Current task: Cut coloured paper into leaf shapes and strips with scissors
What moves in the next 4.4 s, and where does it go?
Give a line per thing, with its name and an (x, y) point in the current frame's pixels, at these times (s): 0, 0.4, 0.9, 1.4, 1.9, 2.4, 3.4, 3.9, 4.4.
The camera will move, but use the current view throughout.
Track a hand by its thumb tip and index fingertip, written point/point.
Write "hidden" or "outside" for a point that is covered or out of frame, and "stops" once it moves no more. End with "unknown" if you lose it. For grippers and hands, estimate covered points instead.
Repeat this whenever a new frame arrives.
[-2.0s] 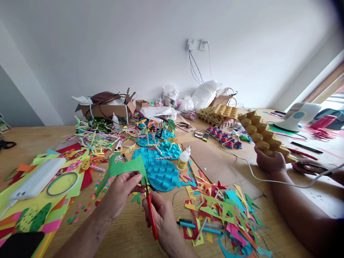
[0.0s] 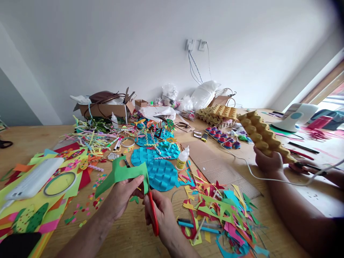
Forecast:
red-handled scissors: (152, 205) (151, 204) (154, 204) (153, 203) (152, 204) (154, 203) (155, 202) (157, 194) (158, 194)
left hand: (146, 177)/(146, 181) (146, 177)/(145, 180) (148, 180)/(145, 191) (148, 180)/(145, 190) (146, 176)/(141, 182) (149, 180)/(144, 185) stops
right hand: (143, 194)/(145, 206) (145, 194)/(146, 208) (146, 193)/(140, 204) (147, 192)/(139, 203) (145, 193)/(139, 202) (149, 192)/(141, 203) (149, 190)/(144, 201) (146, 196)/(152, 192) (148, 195)/(154, 192)

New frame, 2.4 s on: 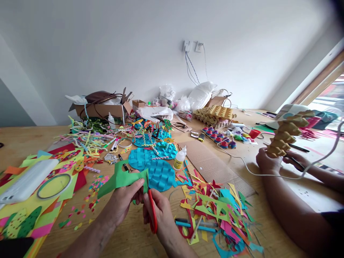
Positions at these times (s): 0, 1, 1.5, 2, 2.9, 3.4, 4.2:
red-handled scissors: (152, 204) (152, 202) (155, 195) (155, 194) (145, 212) stops
green paper sheet: (124, 178) (124, 178) (120, 178) (115, 175) (108, 171) stops
right hand: (146, 192)/(138, 203) (147, 191)/(141, 202) (144, 196)/(149, 193) (145, 195)/(151, 192) (138, 204)/(139, 212) (138, 204)/(141, 212) (138, 200)/(142, 211)

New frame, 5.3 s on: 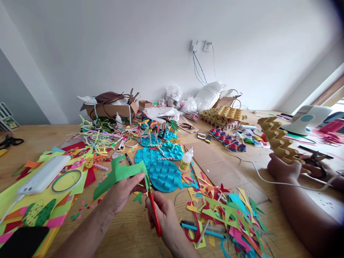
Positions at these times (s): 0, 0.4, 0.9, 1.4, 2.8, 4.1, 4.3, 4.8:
red-handled scissors: (153, 207) (154, 206) (156, 205) (155, 204) (159, 202) (160, 201) (160, 201) (163, 192)
green paper sheet: (121, 172) (123, 170) (127, 172) (127, 172) (132, 176) (133, 178) (133, 177) (129, 176)
left hand: (147, 174)/(147, 171) (144, 172)/(145, 173) (149, 175)/(149, 176) (149, 175)/(149, 175) (152, 181)/(155, 184) (156, 183)/(157, 188) (154, 183)/(155, 187) (152, 177)/(151, 174)
right hand: (147, 196)/(148, 209) (147, 195)/(149, 208) (147, 194)/(148, 206) (148, 194)/(150, 206) (152, 190)/(151, 203) (154, 189)/(152, 201) (153, 189)/(153, 202) (152, 193)/(156, 190)

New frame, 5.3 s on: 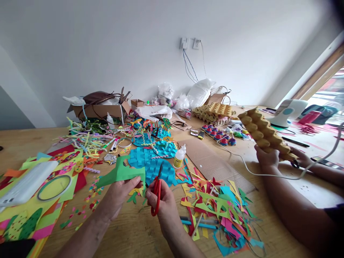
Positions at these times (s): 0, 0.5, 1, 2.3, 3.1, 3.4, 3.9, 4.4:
red-handled scissors: (157, 191) (145, 216) (147, 210) (149, 206) (148, 205) (150, 203) stops
green paper sheet: (122, 173) (114, 170) (120, 173) (121, 173) (121, 173) (123, 176) stops
left hand: (141, 176)/(141, 175) (132, 169)/(132, 170) (138, 174)/(139, 176) (141, 174)/(143, 173) (141, 174)/(142, 174) (143, 177)/(144, 178) (144, 178)/(145, 181) (145, 179)/(146, 183)
right hand: (146, 190)/(150, 189) (134, 204)/(138, 216) (139, 195)/(139, 209) (140, 193)/(140, 207) (140, 193)/(140, 206) (142, 191)/(140, 205) (143, 192)/(143, 204) (144, 190)/(143, 202)

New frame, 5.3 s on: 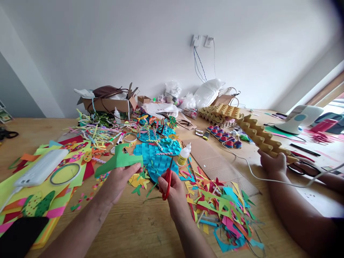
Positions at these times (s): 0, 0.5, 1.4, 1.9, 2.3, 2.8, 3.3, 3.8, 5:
red-handled scissors: (168, 179) (167, 198) (145, 232) (147, 232) (152, 234) stops
green paper sheet: (119, 161) (135, 209) (126, 247) stops
left hand: (142, 164)/(142, 164) (160, 228)/(152, 245) (139, 177)/(141, 178) (135, 174)/(139, 178) (146, 190)/(148, 196) (147, 198)/(153, 191) (148, 185)/(151, 185) (155, 167)/(155, 171) (123, 172)/(124, 176)
right hand: (159, 176)/(162, 180) (161, 195)/(165, 202) (155, 235)/(151, 236) (154, 231)/(156, 227) (175, 196)/(174, 198) (167, 197)/(164, 192) (167, 189)/(165, 191) (172, 184)/(169, 188) (173, 184)/(170, 188)

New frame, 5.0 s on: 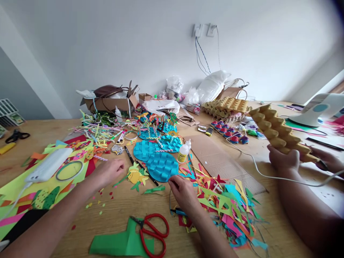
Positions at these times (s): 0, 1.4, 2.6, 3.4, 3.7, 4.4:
red-handled scissors: (149, 229) (149, 229) (149, 229) (158, 212) (172, 209) (150, 239)
green paper sheet: (124, 242) (124, 242) (124, 242) (133, 243) (131, 224) (125, 181)
left hand: (122, 169)/(123, 173) (129, 171)/(132, 167) (125, 168)/(127, 160) (121, 251)/(138, 236) unknown
right hand: (170, 180)/(168, 185) (166, 186)/(163, 190) (156, 205)/(155, 206) (162, 224)/(159, 218) (161, 217)/(164, 214) (155, 235)/(155, 228)

